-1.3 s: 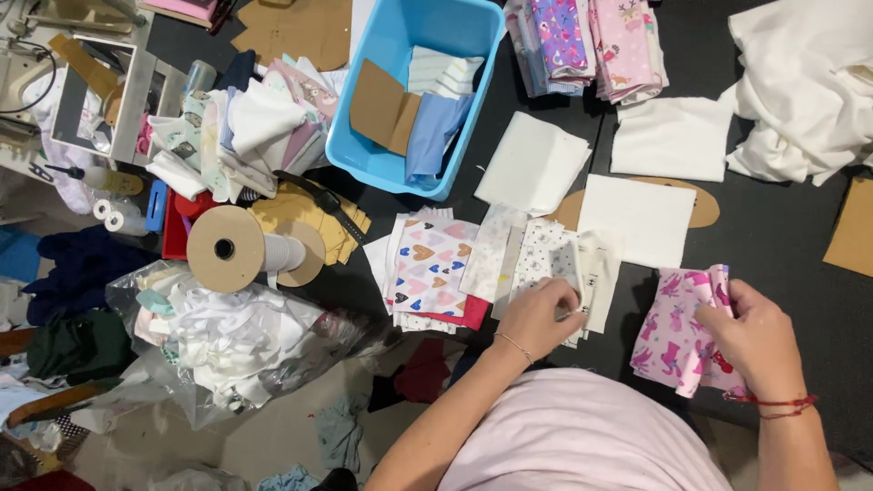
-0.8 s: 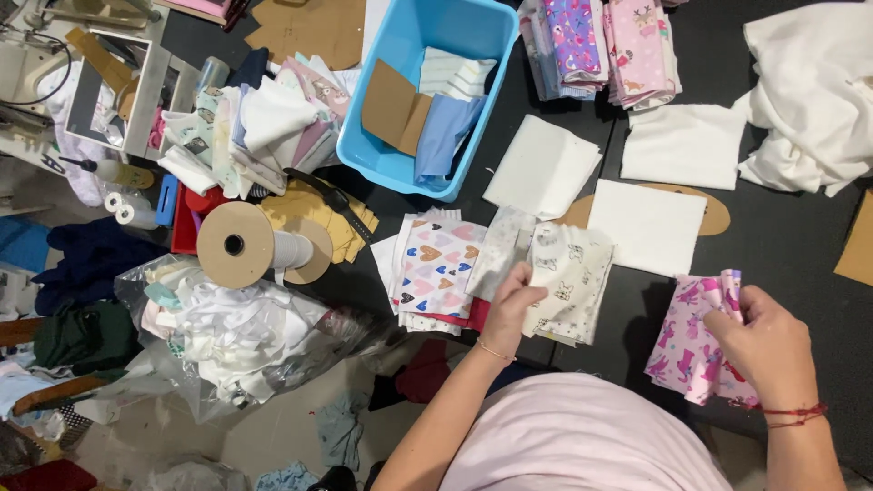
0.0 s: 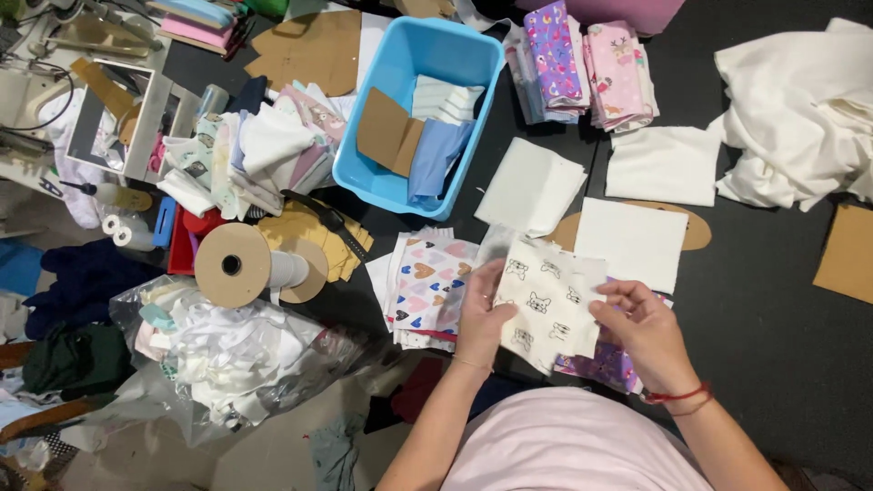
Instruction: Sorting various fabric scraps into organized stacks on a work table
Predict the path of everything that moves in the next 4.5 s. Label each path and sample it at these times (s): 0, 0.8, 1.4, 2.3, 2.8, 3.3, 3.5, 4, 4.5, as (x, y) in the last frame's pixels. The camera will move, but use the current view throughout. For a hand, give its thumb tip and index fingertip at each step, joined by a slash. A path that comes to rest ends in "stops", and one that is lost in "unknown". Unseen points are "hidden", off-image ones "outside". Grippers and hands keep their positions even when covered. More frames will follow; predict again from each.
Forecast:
cream bear-print fabric piece: (546, 303) (554, 291) (541, 288) (561, 282) (653, 262) (656, 275) (639, 275) (635, 279) (632, 291)
heart-print fabric stack: (432, 286) (432, 286) (432, 286) (432, 286) (432, 286) (424, 283) (422, 285) (454, 289) (490, 286)
plain white fabric piece: (379, 280) (379, 280) (379, 280) (379, 280) (379, 280) (374, 268) (377, 268) (472, 284) (469, 294)
left hand: (516, 311)/(505, 262) (537, 362)/(533, 336) (477, 288)/(475, 286) (568, 345)/(566, 343) (374, 281)/(368, 283) (370, 273)/(363, 291) (366, 271)/(366, 281) (489, 324)/(493, 324) (456, 302)/(467, 269)
right hand: (596, 307)/(602, 290) (589, 319)/(584, 310) (589, 322)/(587, 285) (589, 305)/(609, 266) (661, 271)/(660, 241) (666, 278)/(666, 252) (665, 279)/(665, 252) (661, 285)/(663, 258) (647, 300)/(647, 269)

